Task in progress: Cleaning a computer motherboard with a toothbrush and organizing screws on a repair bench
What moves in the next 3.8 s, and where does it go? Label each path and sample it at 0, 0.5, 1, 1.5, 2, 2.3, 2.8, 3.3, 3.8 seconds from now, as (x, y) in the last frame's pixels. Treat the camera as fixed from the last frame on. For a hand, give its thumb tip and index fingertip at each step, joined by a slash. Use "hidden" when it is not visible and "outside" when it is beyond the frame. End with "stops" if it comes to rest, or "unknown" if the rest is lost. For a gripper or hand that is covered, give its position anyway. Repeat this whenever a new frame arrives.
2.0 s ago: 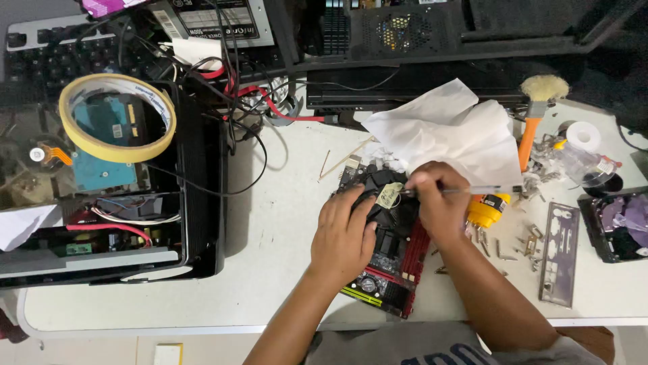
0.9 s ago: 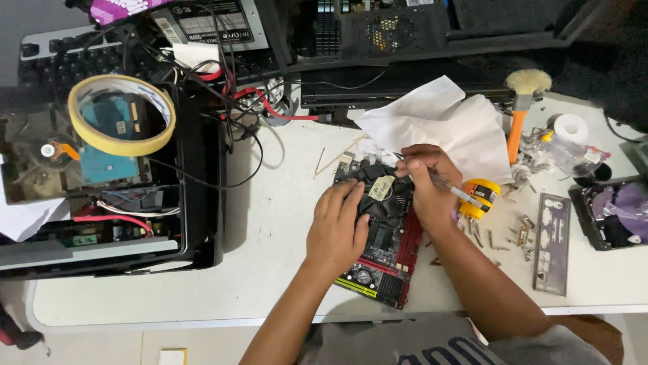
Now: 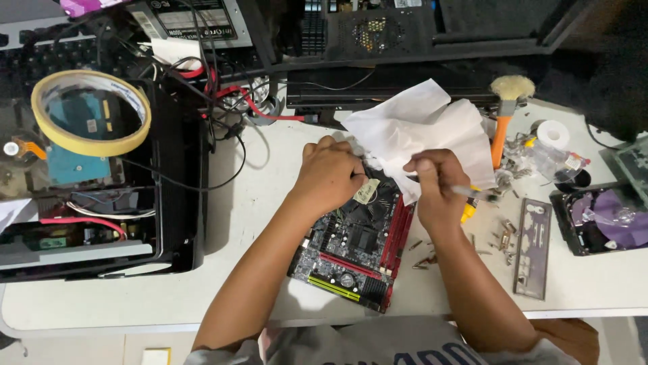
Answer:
clear pen with black grip: (454, 189) (397, 179) (349, 157) (294, 178) (305, 159) (297, 160) (300, 144) (299, 146) (307, 149)
purple toothbrush: hidden hidden hidden (437, 210) (437, 210) (445, 197) (465, 170) (460, 172) (442, 179)
left hand: (363, 177)/(358, 179) (334, 183)/(339, 173) (287, 174)/(293, 152) (289, 183)/(290, 175) (291, 170)/(292, 162) (290, 171)/(288, 157) (297, 174)/(302, 163) (317, 189)/(320, 179) (313, 182)/(307, 158)
right hand: (423, 157)/(414, 159) (391, 182)/(375, 159) (310, 157)/(325, 171) (299, 208)/(300, 186) (444, 202)/(443, 199) (434, 200)/(437, 196) (474, 169)/(466, 162) (487, 201)/(483, 183) (455, 207)/(449, 204)

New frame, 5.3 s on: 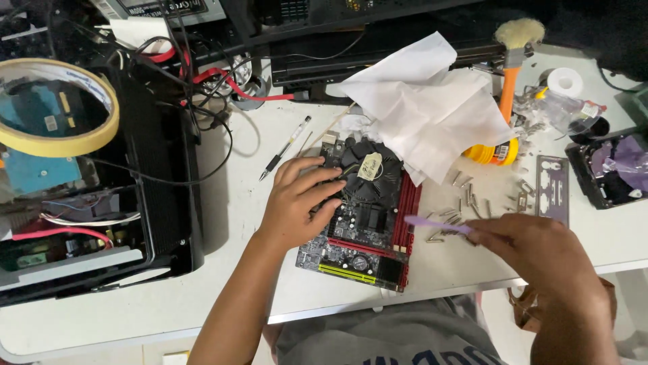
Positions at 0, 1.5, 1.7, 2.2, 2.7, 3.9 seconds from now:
purple toothbrush: (461, 229) (397, 244) (389, 251) (380, 244) (413, 185) (406, 139)
left hand: (340, 198)/(344, 186) (342, 198)/(348, 187) (340, 197)/(348, 186) (342, 198)/(348, 184) (341, 203)/(348, 172) (341, 215)/(344, 174)
right hand: (477, 237)/(469, 225) (403, 256)/(407, 251) (400, 257)/(409, 252) (391, 257)/(415, 257) (426, 201)/(418, 187) (417, 167)/(415, 156)

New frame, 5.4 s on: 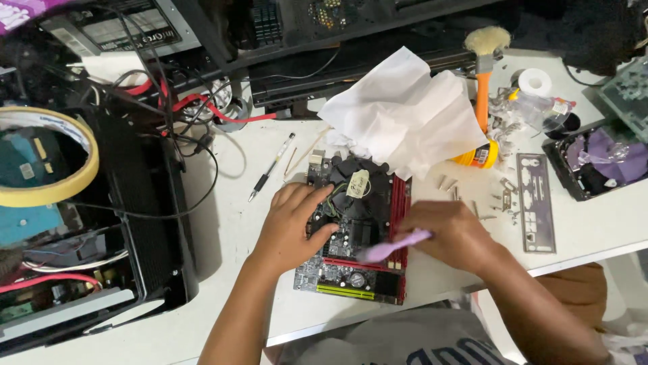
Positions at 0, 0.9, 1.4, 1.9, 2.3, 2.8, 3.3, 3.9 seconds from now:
black and red motherboard with fan: (355, 229) (353, 229) (353, 229) (354, 229) (334, 264) (320, 267) (230, 277) (244, 292)
purple toothbrush: (405, 242) (366, 276) (367, 272) (368, 275) (366, 311) (369, 249) (366, 114) (398, 277)
white tissue sheet: (402, 115) (402, 115) (402, 115) (402, 115) (402, 115) (402, 115) (406, 91) (369, 167)
left hand: (331, 225)/(331, 189) (336, 222)/(332, 188) (296, 198)/(302, 177) (305, 171)/(314, 146) (268, 205)/(270, 195) (254, 223)/(250, 206) (99, 224)/(90, 200) (88, 239)/(67, 204)
right hand: (405, 238)/(396, 237) (391, 264)/(388, 263) (389, 268)/(384, 264) (392, 265)/(394, 264) (391, 290)/(385, 286) (388, 235)/(384, 235) (383, 127)/(371, 116) (403, 260)/(393, 248)

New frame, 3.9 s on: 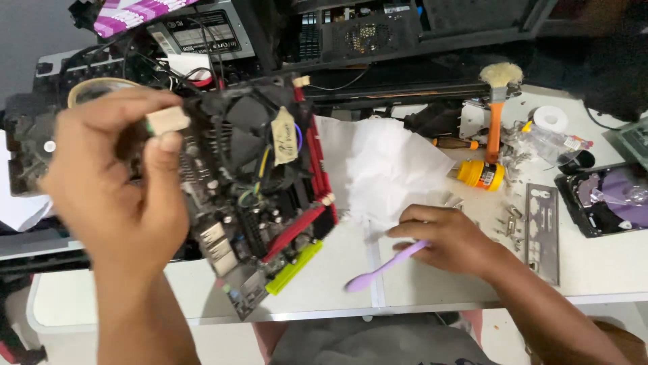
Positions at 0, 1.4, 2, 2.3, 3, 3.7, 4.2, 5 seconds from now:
black and red motherboard with fan: (251, 188) (338, 208) stops
purple toothbrush: (390, 265) (388, 215) (399, 216) (377, 239) (350, 267) (429, 234) (403, 207) (403, 207)
yellow screwdriver bit holder: (480, 174) (480, 174) (480, 174) (480, 174) (480, 174) (480, 174) (480, 174) (467, 169)
left hand: (167, 123)/(158, 106) (283, 167)/(284, 154) (279, 163)/(283, 155) (278, 163)/(283, 155) (279, 163)/(284, 156) (277, 164)/(282, 156) (269, 160)/(277, 151) (273, 161)/(278, 150)
right hand: (397, 250)/(389, 237) (414, 230)/(394, 211) (411, 227)/(401, 204) (392, 241)/(380, 224) (360, 256)/(348, 253) (452, 238)/(438, 225) (407, 226)/(409, 223) (474, 179)/(456, 153)

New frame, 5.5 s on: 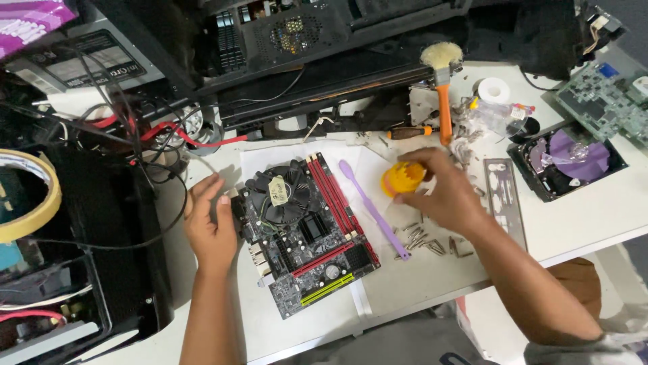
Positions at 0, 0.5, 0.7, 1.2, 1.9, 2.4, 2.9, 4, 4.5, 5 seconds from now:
yellow screwdriver bit holder: (403, 179) (387, 188) (387, 188) (387, 188) (387, 188) (387, 188) (386, 187) (387, 191) (382, 183) (379, 185)
small metal screwdriver bit: hidden (410, 166) (414, 158) (390, 175) hidden hidden hidden hidden hidden hidden
right hand: (397, 201)/(406, 155) (412, 163)/(415, 163) (417, 160)/(412, 152) (398, 172)/(395, 167) (413, 170)/(405, 162) (411, 195)/(410, 192) (380, 202)/(393, 186) (386, 210)/(392, 194) (375, 197)/(386, 183) (391, 190)/(391, 186)

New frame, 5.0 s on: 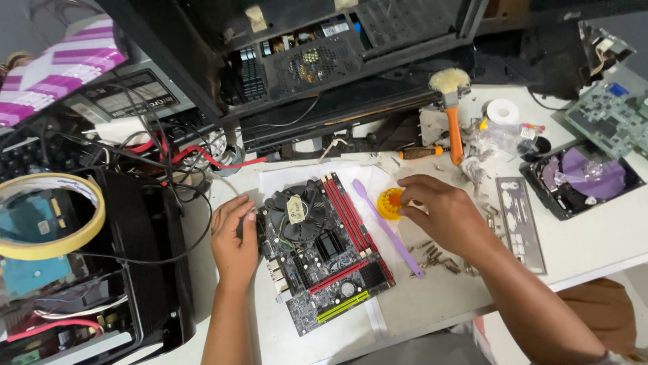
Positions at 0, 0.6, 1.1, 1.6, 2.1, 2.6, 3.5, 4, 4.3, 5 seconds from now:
small metal screwdriver bit: (401, 204) (395, 193) (392, 194) (392, 196) hidden hidden hidden hidden hidden hidden
small metal screwdriver bit: hidden hidden hidden hidden hidden (420, 189) (395, 193) hidden hidden hidden
small metal screwdriver bit: hidden hidden hidden hidden hidden hidden hidden hidden (429, 204) (398, 192)
right hand: (404, 209)/(404, 204) (405, 190)/(397, 189) (402, 191)/(396, 188) (400, 192)/(393, 190) (427, 210)/(421, 212) (427, 191)/(421, 188) (400, 191)/(396, 186) (437, 214)/(436, 211) (433, 204)/(432, 200) (408, 188)/(405, 186)

